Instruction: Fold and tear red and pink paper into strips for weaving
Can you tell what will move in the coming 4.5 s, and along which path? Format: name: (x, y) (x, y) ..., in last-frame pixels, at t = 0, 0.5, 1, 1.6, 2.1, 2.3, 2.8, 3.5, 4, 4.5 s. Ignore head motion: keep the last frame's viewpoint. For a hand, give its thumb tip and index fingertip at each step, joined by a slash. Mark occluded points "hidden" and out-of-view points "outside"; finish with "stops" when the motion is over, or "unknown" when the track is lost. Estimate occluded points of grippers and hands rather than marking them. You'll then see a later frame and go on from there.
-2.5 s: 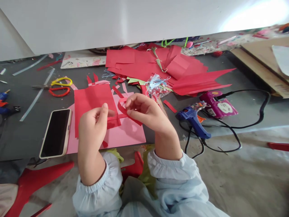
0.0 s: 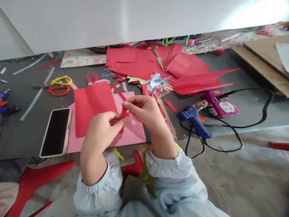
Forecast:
red paper strip: (123, 116) (128, 109) (130, 107) (127, 107) (116, 112) (115, 112) (115, 112) (115, 113) (115, 115) (115, 116)
red paper strip: (121, 95) (121, 95) (121, 95) (121, 95) (121, 95) (121, 95) (121, 95) (121, 95) (121, 95) (127, 104)
left hand: (127, 119)/(124, 123) (127, 119)/(126, 121) (125, 120)/(122, 122) (117, 119)/(116, 122) (101, 116)/(101, 120) (100, 117)/(100, 122) (100, 117)/(100, 121) (99, 118)/(100, 121) (101, 119)/(101, 123) (101, 120)/(101, 122)
right hand: (121, 103)/(125, 109) (130, 95)/(130, 101) (136, 91)/(134, 96) (135, 91)/(135, 96) (130, 107)/(130, 111) (129, 108)/(129, 112) (130, 108)/(129, 111) (130, 112)/(128, 113) (132, 109)/(130, 109) (135, 108)/(135, 105)

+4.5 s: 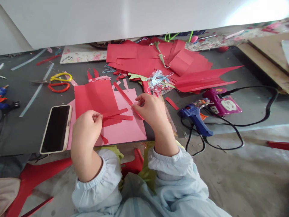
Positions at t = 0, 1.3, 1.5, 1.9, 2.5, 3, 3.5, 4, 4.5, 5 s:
red paper strip: (116, 113) (109, 115) stops
red paper strip: (128, 101) (126, 120) (126, 114) (118, 114) (106, 109) (105, 109) (109, 106) (111, 105) stops
left hand: (101, 117)/(101, 119) (100, 103)/(103, 115) (106, 103)/(109, 123) (101, 100)/(98, 98) (95, 103)/(73, 95) (102, 102)/(95, 103) (118, 113)/(113, 117) (121, 117)/(116, 120) (120, 117)/(115, 121) (119, 119)/(114, 124)
right hand: (135, 106)/(135, 102) (127, 121)/(129, 115) (127, 116)/(130, 113) (126, 119)/(125, 121) (126, 118)/(120, 120) (129, 118)/(120, 119) (123, 112)/(121, 111) (120, 116)/(121, 117) (121, 117)/(121, 117) (120, 119)/(124, 119)

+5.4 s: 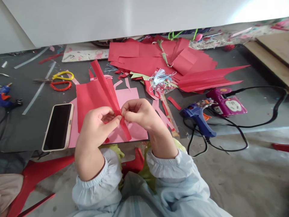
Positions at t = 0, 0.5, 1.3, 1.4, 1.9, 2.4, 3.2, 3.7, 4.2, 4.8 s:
red paper strip: (112, 101) (113, 103) (106, 96) (102, 96) (102, 99) (116, 105) (116, 105) (117, 105) (117, 105) (106, 99)
left hand: (122, 117)/(118, 121) (121, 117)/(117, 121) (123, 110)/(119, 112) (118, 108)/(115, 110) (114, 110)/(110, 114) (126, 119)/(119, 122) (124, 118)/(118, 122) (125, 118)/(119, 123) (124, 118)/(118, 123) (119, 109)/(112, 109)
right hand: (123, 117)/(123, 117) (121, 117)/(122, 117) (124, 110)/(125, 111) (127, 110)/(127, 112) (130, 127)/(133, 128) (125, 119)/(124, 119) (124, 118)/(125, 118) (125, 118)/(126, 119) (125, 114)/(126, 118) (125, 122)/(126, 118)

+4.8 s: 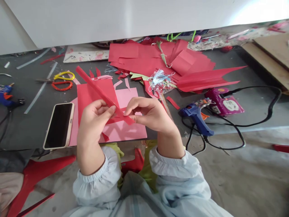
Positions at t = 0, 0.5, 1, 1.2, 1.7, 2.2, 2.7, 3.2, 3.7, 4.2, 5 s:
red paper strip: (106, 98) (105, 108) (115, 117) (114, 118) (116, 116) (119, 116) (121, 114) (121, 115) (124, 110) (126, 107) (144, 100)
left hand: (119, 107)/(112, 108) (105, 98)/(107, 101) (115, 109)/(116, 114) (115, 112)/(117, 117) (120, 116)/(120, 121) (126, 120)/(128, 123) (129, 120)/(128, 127) (128, 121)/(128, 126) (131, 123)/(128, 127) (127, 121)/(124, 128) (115, 109)/(116, 117)
right hand: (125, 120)/(125, 116) (123, 136)/(128, 135) (113, 114)/(116, 113) (112, 113)/(115, 113) (114, 109)/(118, 107) (116, 107)/(122, 112) (118, 105)/(122, 109) (119, 106)/(122, 109) (125, 99)/(127, 104) (130, 94)/(132, 100) (150, 86)/(151, 89)

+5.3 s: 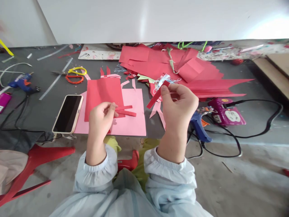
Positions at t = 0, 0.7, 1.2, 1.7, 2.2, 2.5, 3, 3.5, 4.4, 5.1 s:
red square paper sheet: (104, 96) (104, 96) (104, 96) (104, 96) (104, 96) (104, 96) (104, 96) (104, 96) (105, 98) (77, 81)
red paper strip: (123, 107) (123, 107) (123, 107) (123, 107) (123, 107) (126, 106) (136, 104) (142, 103) (140, 105) (140, 105)
red paper strip: (156, 96) (150, 101) (150, 91) (139, 108) (138, 108) (138, 108) (145, 106) (147, 105) (144, 110) (144, 110)
folded red paper strip: (126, 113) (126, 113) (126, 113) (126, 113) (126, 113) (127, 112) (133, 111) (119, 111) (130, 112) (130, 112)
left hand: (115, 104)/(116, 109) (114, 105)/(117, 108) (103, 106)/(104, 103) (108, 110)/(109, 108) (108, 109)/(108, 106) (115, 110)/(113, 106) (127, 112)/(126, 109) (141, 115)/(142, 111) (101, 112)/(91, 104) (91, 110)/(85, 96)
right hand: (162, 88)/(162, 92) (155, 93)/(154, 97) (157, 93)/(155, 92) (148, 108)/(139, 106) (185, 88)/(177, 83) (183, 91)/(175, 86) (175, 91)/(168, 86) (169, 91)/(161, 87) (151, 100)/(144, 98) (152, 100)/(145, 99)

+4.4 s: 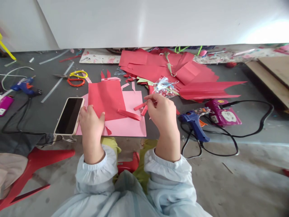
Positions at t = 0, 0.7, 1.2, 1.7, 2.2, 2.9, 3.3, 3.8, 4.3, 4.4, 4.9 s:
red square paper sheet: (107, 100) (80, 84) (47, 77) (45, 89) (107, 99) (119, 105) (102, 102) (122, 103) stops
left hand: (102, 113)/(92, 106) (93, 112)/(87, 98) (54, 117)/(36, 112) (54, 117)/(33, 114) (89, 114)/(82, 103) (103, 118)/(106, 109) (87, 113)/(89, 107) (131, 89)/(133, 86) (140, 80)/(142, 84) (142, 78)/(143, 82) (144, 69)/(142, 73)
right hand: (151, 102)/(144, 100) (152, 102)/(145, 100) (150, 103)/(143, 101) (150, 104)/(143, 102) (150, 105)/(143, 102) (146, 105)/(142, 107) (147, 105)/(143, 107) (149, 95)/(148, 105) (150, 92)/(147, 103) (151, 92)/(147, 103) (153, 92)/(149, 103)

